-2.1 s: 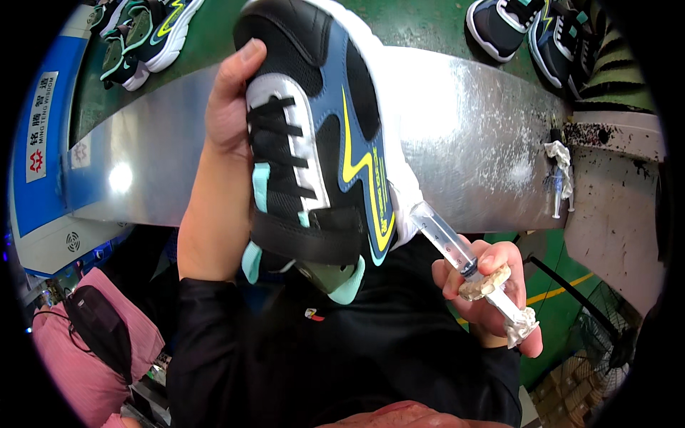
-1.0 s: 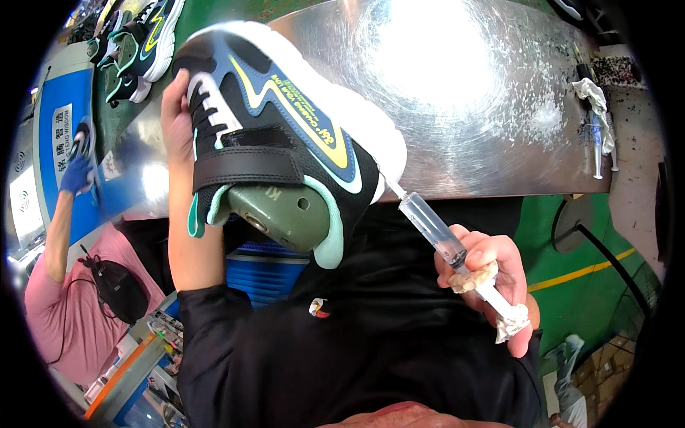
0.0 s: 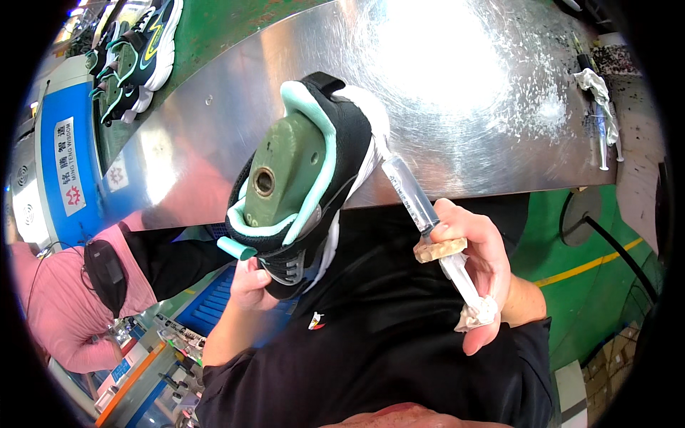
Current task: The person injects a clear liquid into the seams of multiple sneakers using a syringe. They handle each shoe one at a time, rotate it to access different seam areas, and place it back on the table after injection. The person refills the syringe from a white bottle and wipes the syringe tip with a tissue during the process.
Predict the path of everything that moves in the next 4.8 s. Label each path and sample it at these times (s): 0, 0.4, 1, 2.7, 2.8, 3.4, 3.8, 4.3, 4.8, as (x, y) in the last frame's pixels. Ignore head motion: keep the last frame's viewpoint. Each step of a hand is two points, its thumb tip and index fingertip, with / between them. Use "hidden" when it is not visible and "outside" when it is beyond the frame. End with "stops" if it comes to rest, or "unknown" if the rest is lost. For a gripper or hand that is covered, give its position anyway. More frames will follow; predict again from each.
black and blue sneaker with white sole: (303, 182) (310, 179) (314, 184) (379, 139) (382, 136) (380, 124) (288, 153) (276, 144) (279, 149)
clear syringe with tape-wrapped plunger: (430, 230) (425, 244) (414, 270) (494, 336) (490, 334) (495, 320) (531, 222) (539, 199) (550, 218)
left hand: (269, 275)/(281, 219) (296, 284)/(320, 230) (311, 291)/(353, 241) (456, 218)/(489, 190) (457, 215)/(492, 187) (463, 200)/(497, 177) (232, 243)/(236, 193) (165, 124)/(179, 104) (164, 131)/(179, 105)
right hand: (462, 360)/(431, 231) (454, 377)/(422, 247) (444, 389)/(409, 276) (426, 401)/(472, 357) (425, 396)/(470, 354) (429, 368)/(471, 340) (468, 299)/(533, 223) (497, 302)/(547, 191) (535, 327)/(562, 195)

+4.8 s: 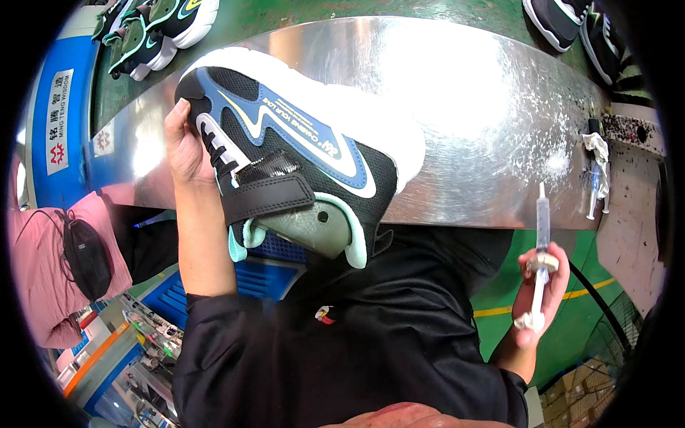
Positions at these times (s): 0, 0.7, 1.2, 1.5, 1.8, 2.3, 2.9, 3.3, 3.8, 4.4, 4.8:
black and blue sneaker with white sole: (298, 152) (295, 152) (295, 154) (296, 155) (299, 155) (297, 150) (299, 149) (289, 129) (300, 145) outside outside
clear syringe with tape-wrapped plunger: (542, 257) (485, 253) (480, 260) (474, 269) (484, 284) (476, 234) (496, 241) (509, 185) (574, 222) (552, 226) (552, 232)
left hand: (175, 108)/(197, 82) (179, 111)/(196, 86) (180, 110)/(193, 89) (177, 110)/(195, 89) (182, 105)/(202, 85) (185, 104)/(200, 84) (183, 99)/(205, 79) (202, 89)/(220, 65) (229, 157)/(238, 144) outside/(484, 9) (186, 48)/(173, 38)
right hand: (522, 346)/(552, 238) (566, 352)/(514, 241) (562, 355)/(499, 260) (533, 373)/(494, 270) (518, 392)/(516, 293) (407, 352)/(484, 256) (420, 368)/(506, 264) (548, 252)/(495, 130) (586, 264)/(578, 183) (509, 309)/(555, 212) (518, 287)/(551, 231)

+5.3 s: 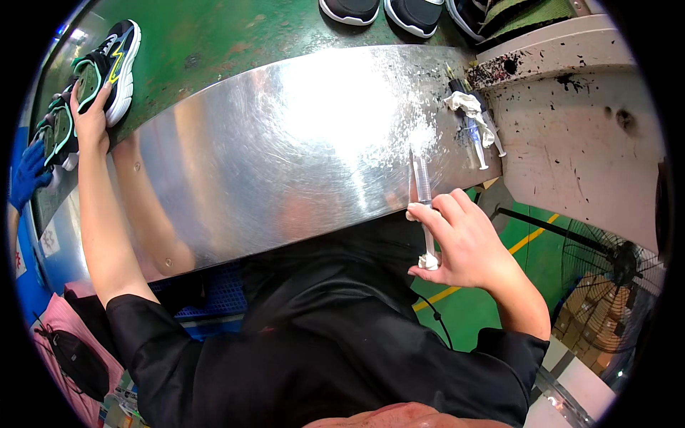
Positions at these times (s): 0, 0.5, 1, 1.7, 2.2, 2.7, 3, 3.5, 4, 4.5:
black and blue sneaker with white sole: (109, 75) (145, 135) (181, 159) (173, 190) (164, 223) (171, 231) (166, 228) (153, 215) (153, 208) (142, 202)
clear syringe with tape-wrapped plunger: (425, 205) (465, 197) (474, 204) (454, 207) (268, 260) (255, 241) (283, 218) (338, 218) (317, 215) (328, 222)
left hand: (108, 83)/(87, 81) (118, 186)/(81, 153) (122, 121)/(129, 102) (142, 135)/(149, 88) (146, 225)/(144, 123) (151, 247)/(139, 135) (143, 237)/(138, 128) (145, 200)/(130, 111) (136, 174)/(143, 110) (112, 168)/(141, 111)
right hand: (422, 267)/(416, 212) (542, 223)/(471, 186) (534, 245)/(479, 187) (547, 335)/(470, 188) unknown

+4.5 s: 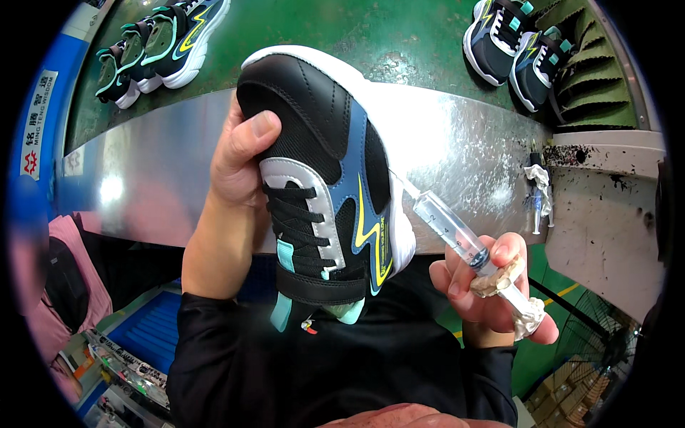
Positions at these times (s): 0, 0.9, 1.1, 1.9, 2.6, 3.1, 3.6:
black and blue sneaker with white sole: (324, 182) (327, 189) (327, 195) (304, 191) (267, 206) (286, 228) (300, 224)
clear syringe with tape-wrapped plunger: (474, 255) (452, 291) (448, 303) (436, 301) (413, 278) (409, 278) (405, 287)
left hand: (252, 119)/(303, 74) (249, 88)/(292, 72) (247, 74)/(292, 59) (228, 78)/(260, 72) (178, 209)/(192, 192) (239, 297)/(242, 248) (279, 319)/(290, 263)
right hand: (558, 344)/(503, 243) (523, 360)/(466, 288) (511, 367)/(468, 302) (494, 367)/(449, 303) (450, 366)/(417, 282) (437, 369)/(413, 283) (434, 379)/(410, 293)

